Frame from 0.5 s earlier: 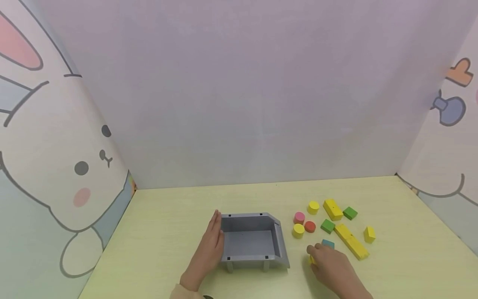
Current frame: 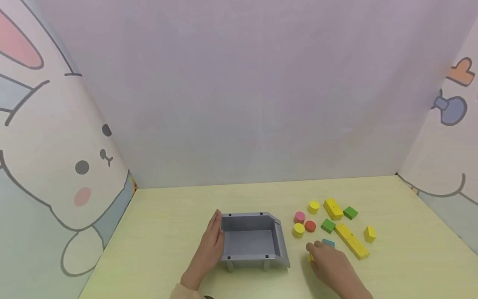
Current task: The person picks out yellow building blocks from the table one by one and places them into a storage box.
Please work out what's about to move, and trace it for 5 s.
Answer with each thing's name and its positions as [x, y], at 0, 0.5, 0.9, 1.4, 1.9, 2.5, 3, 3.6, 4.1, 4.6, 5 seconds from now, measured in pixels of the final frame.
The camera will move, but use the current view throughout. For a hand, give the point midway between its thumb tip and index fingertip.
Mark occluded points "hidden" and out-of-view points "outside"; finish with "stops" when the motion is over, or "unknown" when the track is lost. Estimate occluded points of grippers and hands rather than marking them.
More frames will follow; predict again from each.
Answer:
yellow cylinder block: [312, 257] [307, 249] [297, 239] [287, 233] [277, 232] [269, 236] [268, 241] [268, 245] stops
right hand: [313, 258] [309, 249] [301, 239] [291, 233] [281, 230] [272, 235] [270, 239] [270, 244] stops

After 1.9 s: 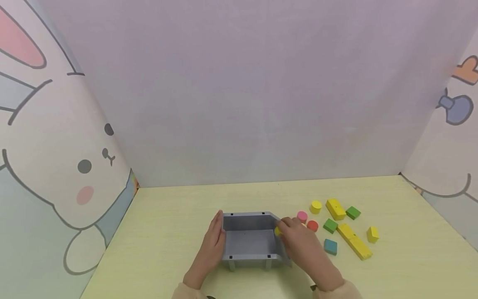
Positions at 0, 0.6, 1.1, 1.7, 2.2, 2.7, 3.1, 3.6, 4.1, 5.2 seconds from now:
yellow cylinder block: [279, 232] [271, 236] [269, 241] [269, 245] stops
right hand: [283, 230] [274, 235] [272, 239] [272, 243] [273, 245] [273, 244] [275, 243] [275, 241] [284, 233] [298, 229]

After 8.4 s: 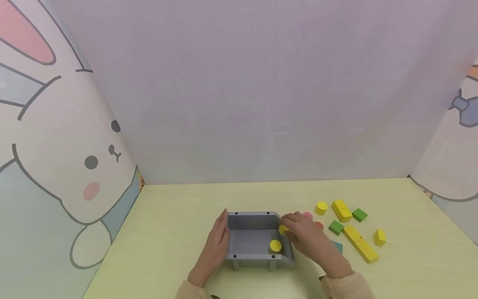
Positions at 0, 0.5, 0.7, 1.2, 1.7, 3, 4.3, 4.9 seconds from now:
yellow cylinder block: [284, 229] [276, 234] stops
right hand: [286, 228] [279, 232] [278, 233] [276, 233] [276, 235] [277, 236] [288, 227] [313, 227]

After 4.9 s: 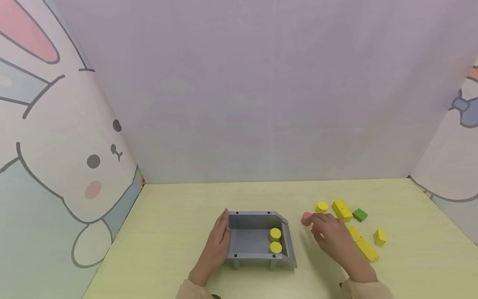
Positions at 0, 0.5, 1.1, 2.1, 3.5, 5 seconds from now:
long yellow rectangular block: [363, 244] [363, 244] [363, 244] [359, 239] [351, 231] [307, 228]
right hand: [313, 226] [339, 227] [361, 233] [357, 237] [350, 230] [308, 230]

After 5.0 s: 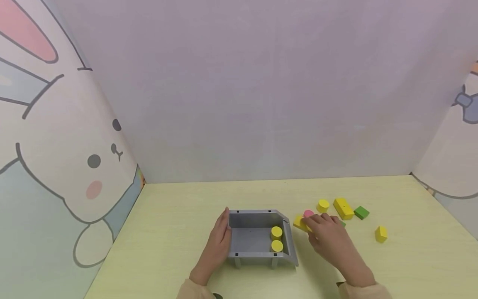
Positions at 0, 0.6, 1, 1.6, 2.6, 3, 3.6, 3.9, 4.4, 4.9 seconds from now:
long yellow rectangular block: [308, 227] [295, 229] [286, 230] [273, 232] [262, 233] [255, 233] [252, 236] stops
right hand: [310, 228] [297, 230] [287, 231] [275, 233] [263, 234] [257, 234] stops

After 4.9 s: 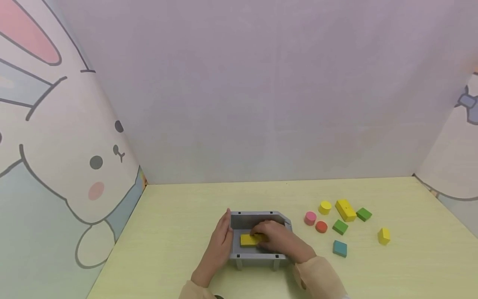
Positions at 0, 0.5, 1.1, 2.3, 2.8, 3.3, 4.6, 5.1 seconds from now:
right hand: [259, 238] [263, 235] [273, 231] [297, 220] [303, 216] [307, 212] [320, 206] [321, 208]

